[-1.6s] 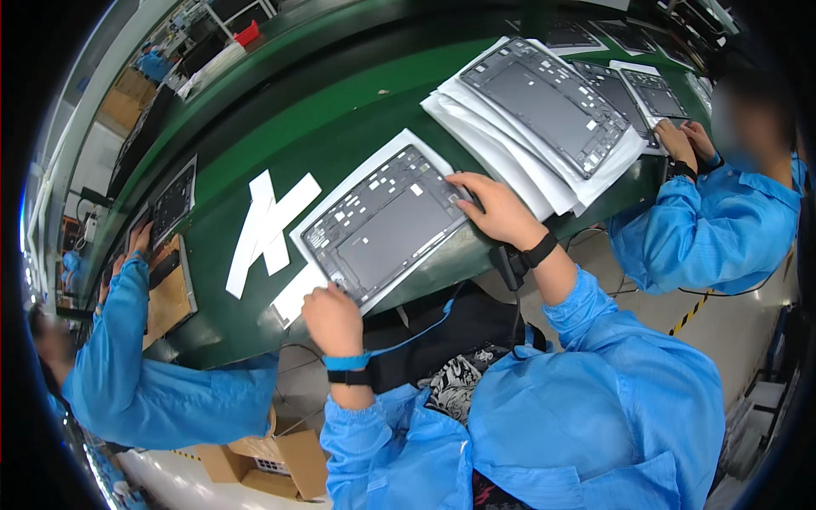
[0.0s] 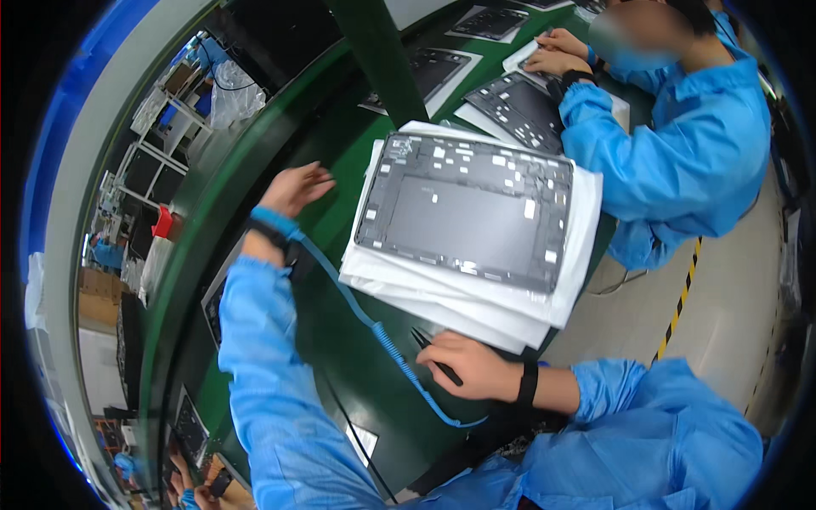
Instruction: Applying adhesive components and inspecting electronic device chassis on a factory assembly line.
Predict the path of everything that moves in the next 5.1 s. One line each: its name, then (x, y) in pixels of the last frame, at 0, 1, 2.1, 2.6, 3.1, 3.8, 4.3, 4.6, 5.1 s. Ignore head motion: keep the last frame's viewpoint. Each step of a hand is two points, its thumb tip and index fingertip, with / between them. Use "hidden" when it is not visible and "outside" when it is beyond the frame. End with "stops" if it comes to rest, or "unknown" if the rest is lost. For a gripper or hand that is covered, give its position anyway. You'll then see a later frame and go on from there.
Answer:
dark tablet chassis on white sheet: (421, 76) (280, 161) (324, 391) (281, 233) (343, 128) (326, 109) (236, 193) (272, 421) (361, 409)
black tweezers: (436, 357) (435, 356) (403, 333) (456, 378) (452, 396) (452, 390) (455, 381) (451, 370) (443, 350)
left hand: (313, 164)/(319, 173) (217, 182)/(224, 174) (258, 398)/(269, 385) (230, 263)/(238, 263) (338, 130)/(341, 135) (334, 124)/(341, 122) (207, 229)/(213, 226) (228, 455)/(219, 423) (322, 443)/(305, 411)
right hand: (433, 369)/(422, 363) (432, 361)/(424, 352) (396, 343)/(391, 327) (459, 396)/(440, 383) (462, 405)/(443, 391) (456, 400)/(441, 385) (459, 393)/(447, 382) (387, 349)/(364, 350) (422, 357)/(418, 350)

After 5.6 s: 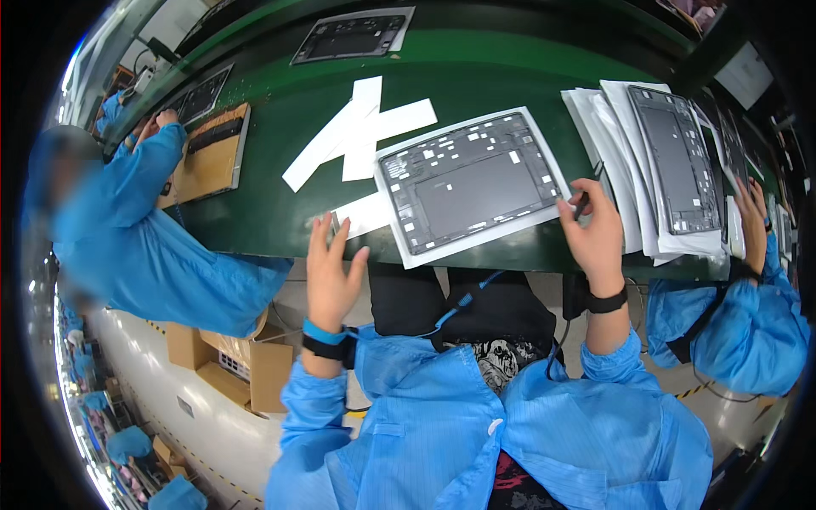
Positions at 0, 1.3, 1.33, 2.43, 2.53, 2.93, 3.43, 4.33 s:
black tweezers: (587, 194) (381, 216) (381, 216) (431, 173) (430, 175) (429, 173) (367, 225) (457, 210)
left hand: (364, 250)/(350, 222) (398, 257)/(378, 227) (398, 257)/(378, 227) (405, 224)/(390, 202) (406, 226)/(391, 204) (416, 210)/(395, 185) (389, 260)/(366, 234) (391, 247)/(372, 224)
right hand: (564, 197)/(571, 185) (368, 214)/(372, 216) (367, 215)/(372, 216) (421, 167)/(422, 174) (419, 170)/(421, 176) (420, 166)/(420, 173) (355, 221)/(363, 226) (445, 202)/(443, 202)

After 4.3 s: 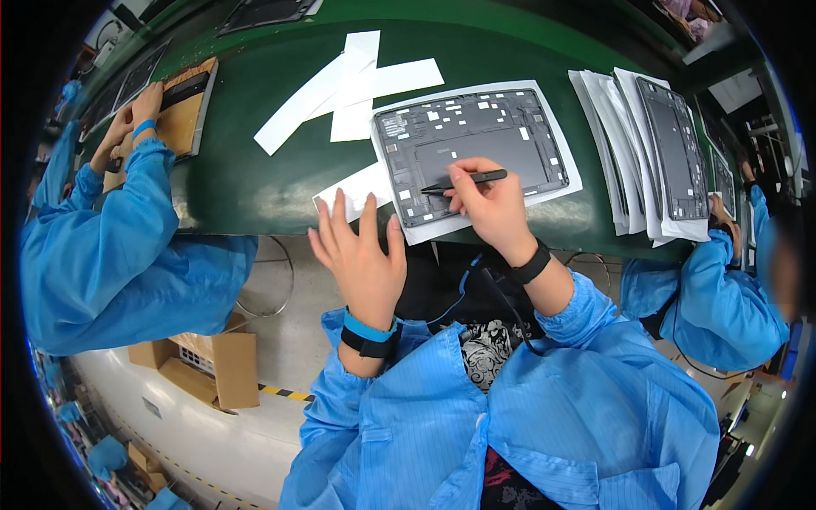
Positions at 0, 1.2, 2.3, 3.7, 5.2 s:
black tweezers: (464, 181) (470, 164) (572, 136) (605, 167) (571, 174)
left hand: (385, 221)/(364, 195) (426, 221)/(401, 190) (393, 219)/(368, 187) (541, 200)/(522, 151) outside
right hand: (453, 171)/(448, 171) (450, 157)/(444, 166) (567, 125)/(558, 123) (596, 152)/(587, 137) (566, 179)/(568, 163)

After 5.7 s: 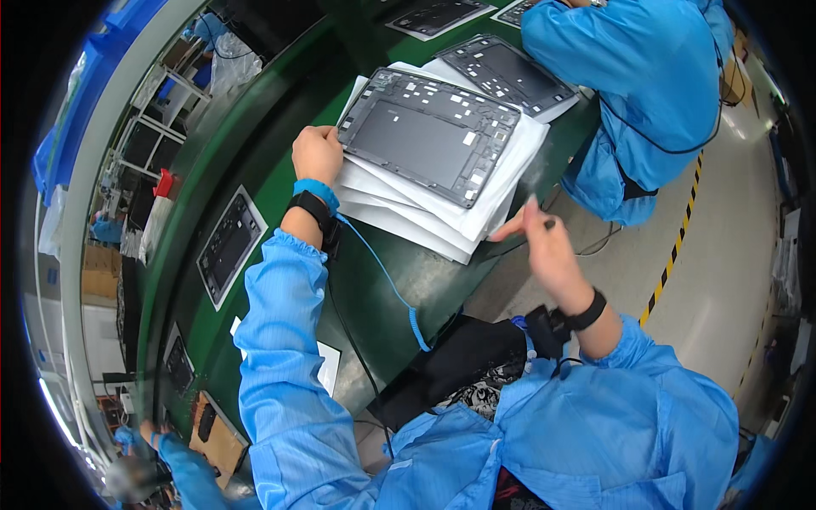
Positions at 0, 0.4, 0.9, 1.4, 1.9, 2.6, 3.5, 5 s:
dark tablet chassis on white sheet: (427, 135) (433, 133) (428, 136) (419, 127) (368, 138) (343, 342) stops
black tweezers: (533, 231) (515, 173) (514, 166) (512, 161) (464, 201) (400, 255) (315, 407) (322, 358)
left hand: (334, 131)/(332, 130) (346, 112)/(335, 115) (343, 114)/(332, 127) (330, 91)/(323, 111) (266, 119)/(279, 128) (322, 385)/(331, 388) (358, 417)/(332, 415) (338, 395)/(320, 392)
right hand: (519, 205)/(498, 224) (486, 168)/(490, 176) (491, 163)/(499, 178) (490, 165)/(499, 174) (490, 159)/(502, 177) (389, 276)/(397, 266) (310, 412)/(315, 407) (315, 362)/(317, 361)

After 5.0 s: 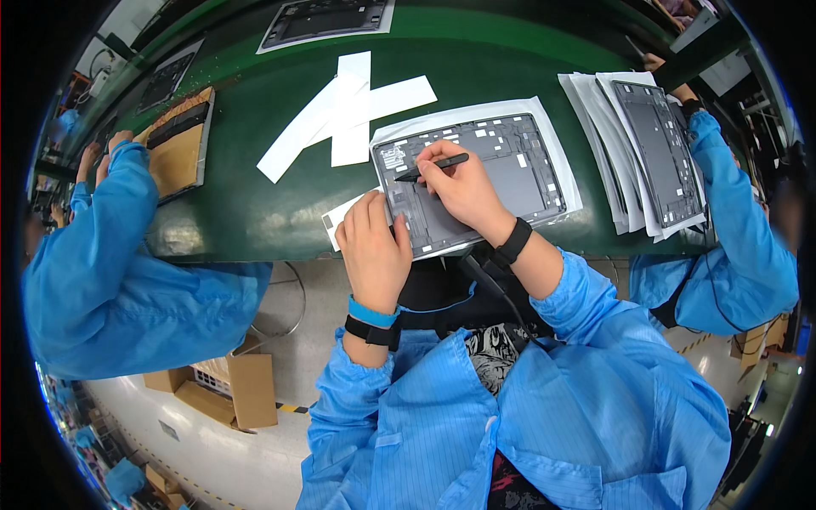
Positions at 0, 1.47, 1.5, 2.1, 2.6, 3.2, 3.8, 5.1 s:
black tweezers: (432, 167) (439, 188) (445, 196) (448, 216) (444, 212) (349, 191) (589, 175) (576, 173)
left hand: (399, 216)/(385, 196) (373, 247)/(350, 221) (373, 247)/(350, 221) (381, 243)/(364, 215) (425, 249)/(403, 223) (373, 246)/(344, 221) (448, 232)/(431, 200) (551, 221)/(536, 183)
right hand: (422, 164)/(419, 165) (423, 179)/(413, 176) (435, 186)/(425, 183) (436, 212)/(432, 214) (435, 211)/(434, 213) (337, 196)/(344, 196) (586, 166)/(587, 159) (569, 170)/(574, 166)

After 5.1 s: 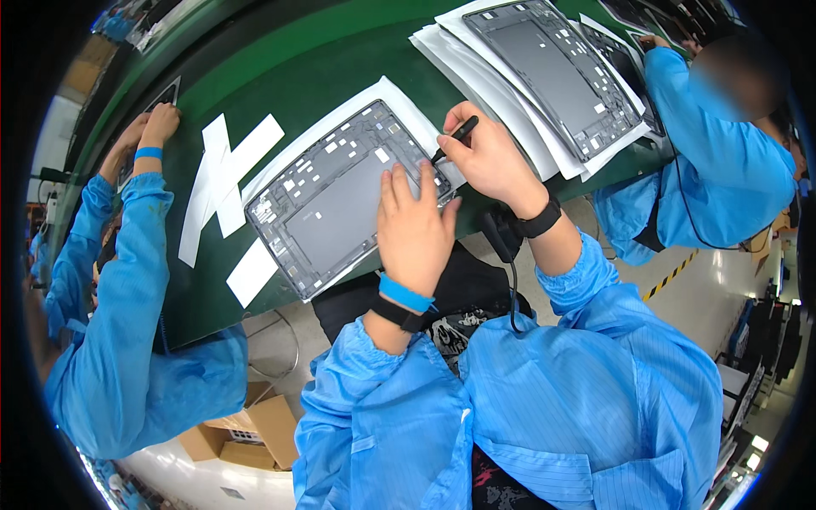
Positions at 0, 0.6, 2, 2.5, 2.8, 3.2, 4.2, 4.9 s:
dark tablet chassis on white sheet: (347, 198) (345, 197) (360, 26) stops
black tweezers: (454, 139) (458, 158) (519, 215) (615, 124) hidden hidden hidden hidden
small clear plastic bag: hidden hidden hidden hidden hidden (600, 111) (612, 124) (607, 125)
left hand: (448, 201)/(415, 168) (269, 249)/(256, 262) outside (587, 216)/(576, 213) (580, 235)/(570, 236) (588, 232)/(579, 238) (615, 131)/(603, 128) (611, 136)/(605, 125)
right hand: (443, 140)/(451, 131) (448, 179)/(437, 160) (515, 210)/(502, 200) (604, 113)/(601, 112) (599, 107)/(596, 106) (604, 112)/(605, 117) (609, 134)/(606, 140) (609, 130)/(602, 136)

